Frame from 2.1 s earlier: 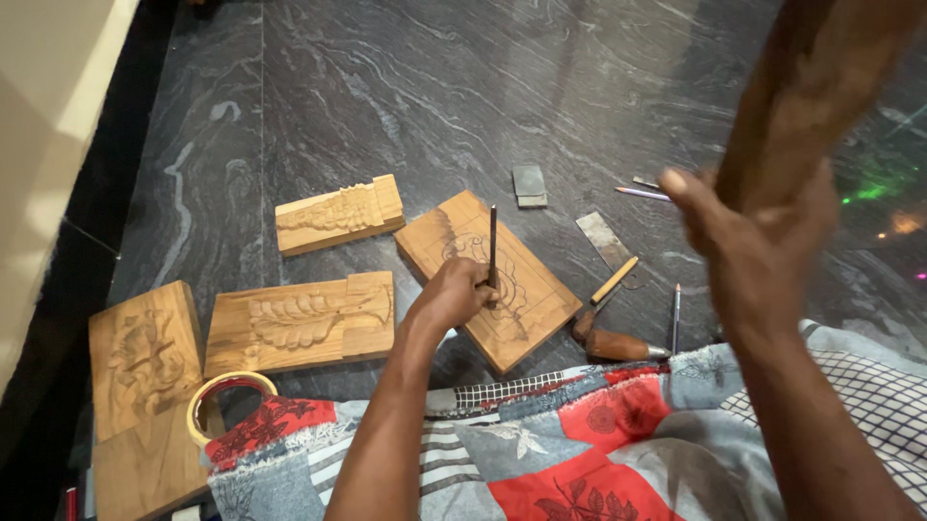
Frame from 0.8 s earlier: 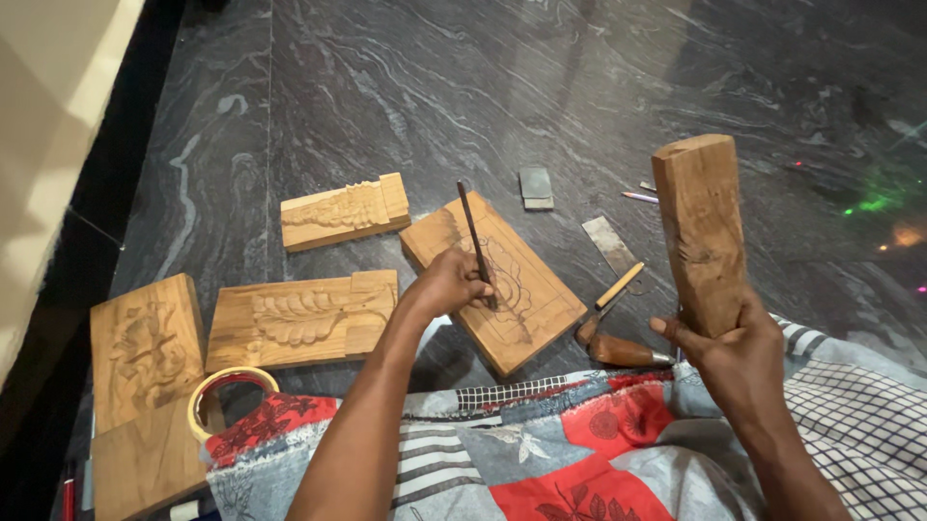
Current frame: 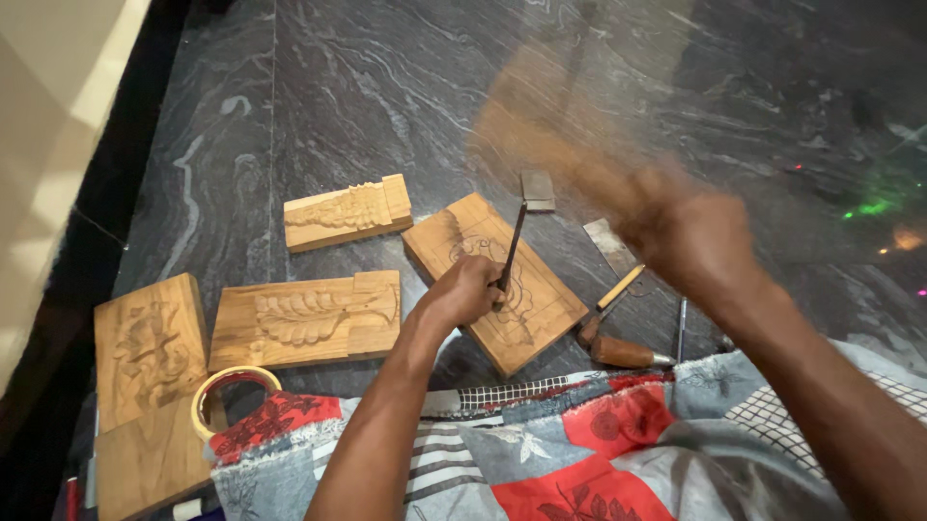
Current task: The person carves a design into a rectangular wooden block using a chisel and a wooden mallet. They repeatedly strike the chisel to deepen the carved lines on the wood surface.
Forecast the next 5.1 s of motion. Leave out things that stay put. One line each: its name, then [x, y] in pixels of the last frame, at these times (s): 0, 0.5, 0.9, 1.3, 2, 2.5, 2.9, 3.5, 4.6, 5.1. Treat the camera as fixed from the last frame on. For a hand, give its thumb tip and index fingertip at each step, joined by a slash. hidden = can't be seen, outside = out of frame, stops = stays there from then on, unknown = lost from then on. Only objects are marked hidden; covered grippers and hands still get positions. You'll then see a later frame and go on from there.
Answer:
thin dark metal chisel: [511, 255] [468, 236] [483, 240] [485, 242] [510, 253] [485, 240] [489, 241] [514, 252] [494, 245] [489, 244]
wooden block mallet: [587, 156] [717, 246] [716, 246] [713, 245] [644, 120] [773, 231] [765, 236] [740, 239] [715, 200] [717, 260]
left hand: [498, 295]/[495, 292] [484, 278]/[491, 269] [491, 283]/[496, 280] [493, 282]/[496, 280] [491, 289]/[495, 289] [497, 284]/[503, 279] [496, 284]/[498, 283] [501, 290]/[505, 290] [501, 284]/[501, 285] [492, 284]/[494, 282]
right hand: [627, 225]/[648, 189] [669, 323]/[711, 296] [666, 322]/[707, 293] [665, 323]/[705, 293] [648, 223]/[698, 179] [694, 315]/[738, 299] [691, 316]/[733, 299] [680, 321]/[724, 296] [673, 298]/[728, 255] [673, 337]/[712, 314]

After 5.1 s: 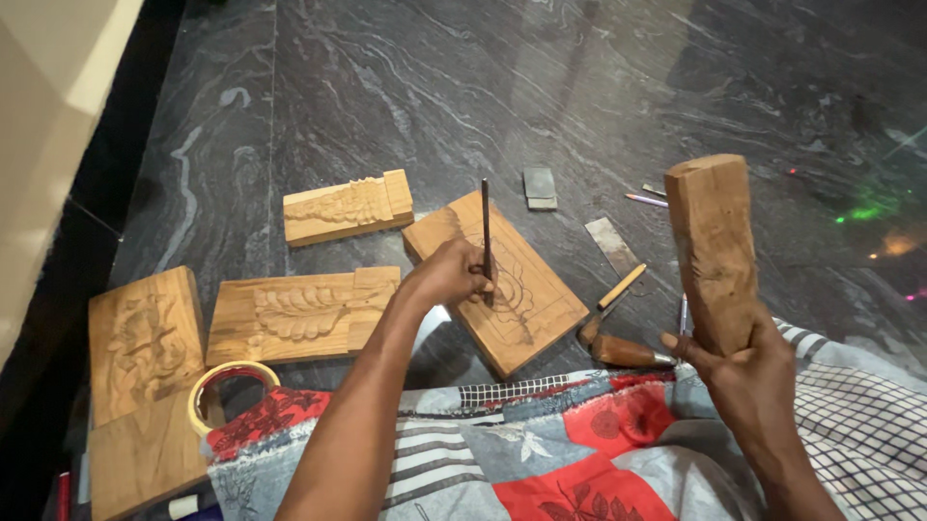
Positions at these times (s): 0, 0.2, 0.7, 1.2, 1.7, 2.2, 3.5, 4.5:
thin dark metal chisel: [487, 243] [488, 243] [511, 255] [466, 233] [471, 237] [476, 242] [464, 228] [491, 260]
wooden block mallet: [716, 260] [714, 262] [847, 166] [688, 232] [668, 296] [677, 293] [723, 269] [536, 166]
left hand: [490, 284]/[492, 281] [491, 283]/[495, 283] [489, 284]/[491, 288] [477, 273]/[481, 265] [492, 267]/[489, 272] [488, 272]/[487, 274] [485, 266]/[485, 275] [493, 284]/[491, 283]
right hand: [671, 338]/[710, 315] [669, 339]/[708, 315] [734, 251]/[793, 234] [652, 318]/[695, 283] [647, 372]/[681, 342] [653, 371]/[690, 342] [678, 355]/[719, 336] [612, 207]/[623, 180]

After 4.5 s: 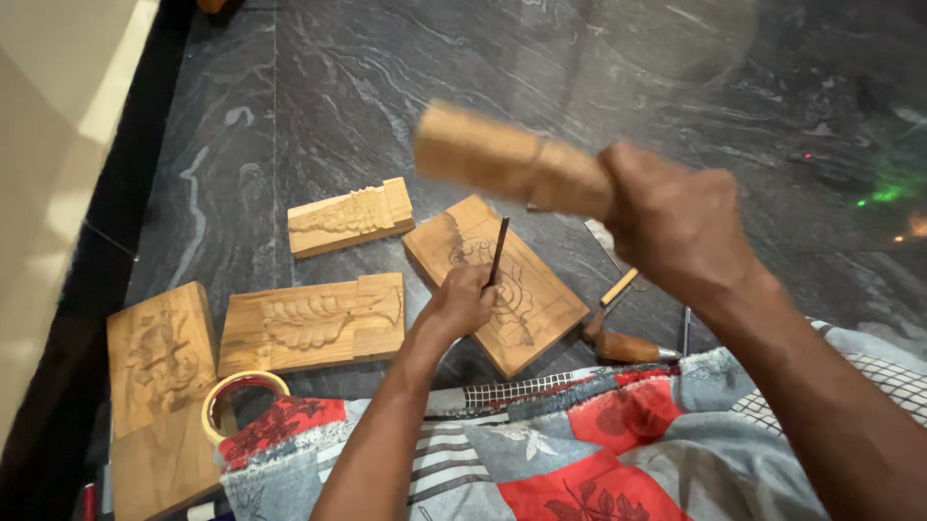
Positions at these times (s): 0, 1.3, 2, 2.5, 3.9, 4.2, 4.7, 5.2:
thin dark metal chisel: [495, 262] [430, 280] [437, 283] [460, 272] [436, 277] [447, 279] [451, 275] [453, 273]
wooden block mallet: [529, 168] [703, 269] [699, 271] [702, 263] [699, 248] [692, 251] [683, 254] [677, 256]
left hand: [498, 286]/[496, 285] [469, 285]/[473, 298] [473, 289]/[476, 297] [483, 288]/[480, 295] [467, 278]/[469, 282] [476, 285]/[471, 287] stops
right hand: [607, 205]/[615, 177] [674, 353]/[713, 321] [678, 359]/[714, 320] [679, 351]/[715, 317] [683, 327]/[727, 301] [681, 335]/[722, 317] [678, 334]/[718, 313] [675, 337]/[713, 313]

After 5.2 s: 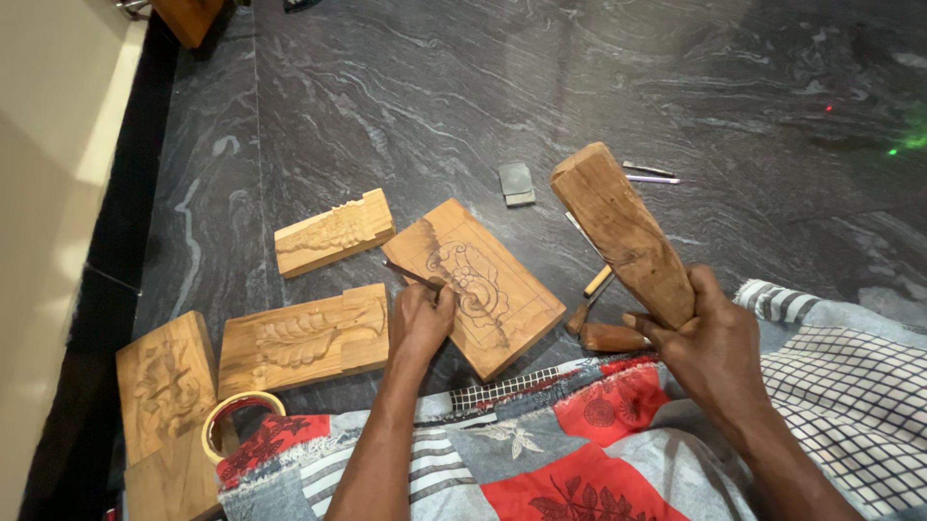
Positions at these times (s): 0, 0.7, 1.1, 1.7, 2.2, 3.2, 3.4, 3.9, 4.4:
thin dark metal chisel: [420, 279] [463, 273] [454, 275] [412, 282] [429, 274] [422, 243] [428, 242] [438, 243] [440, 247]
wooden block mallet: [626, 240] [510, 205] [585, 220] [657, 250] [622, 200] [698, 245] [690, 251] [666, 259] [655, 265]
left hand: [448, 286]/[445, 291] [463, 286]/[464, 290] [458, 284]/[457, 283] [439, 286]/[437, 288] [449, 285]/[444, 293] [445, 276]/[449, 276] [458, 272]/[459, 270] [460, 277]/[463, 272] [460, 275]/[468, 273]
right hand: [631, 322]/[666, 294] [602, 245]/[590, 208] [616, 295]/[652, 252] [642, 337]/[679, 306] [615, 300]/[666, 269] [654, 338]/[688, 313] [651, 339]/[689, 306] [638, 347]/[671, 321] [636, 352]/[671, 316]

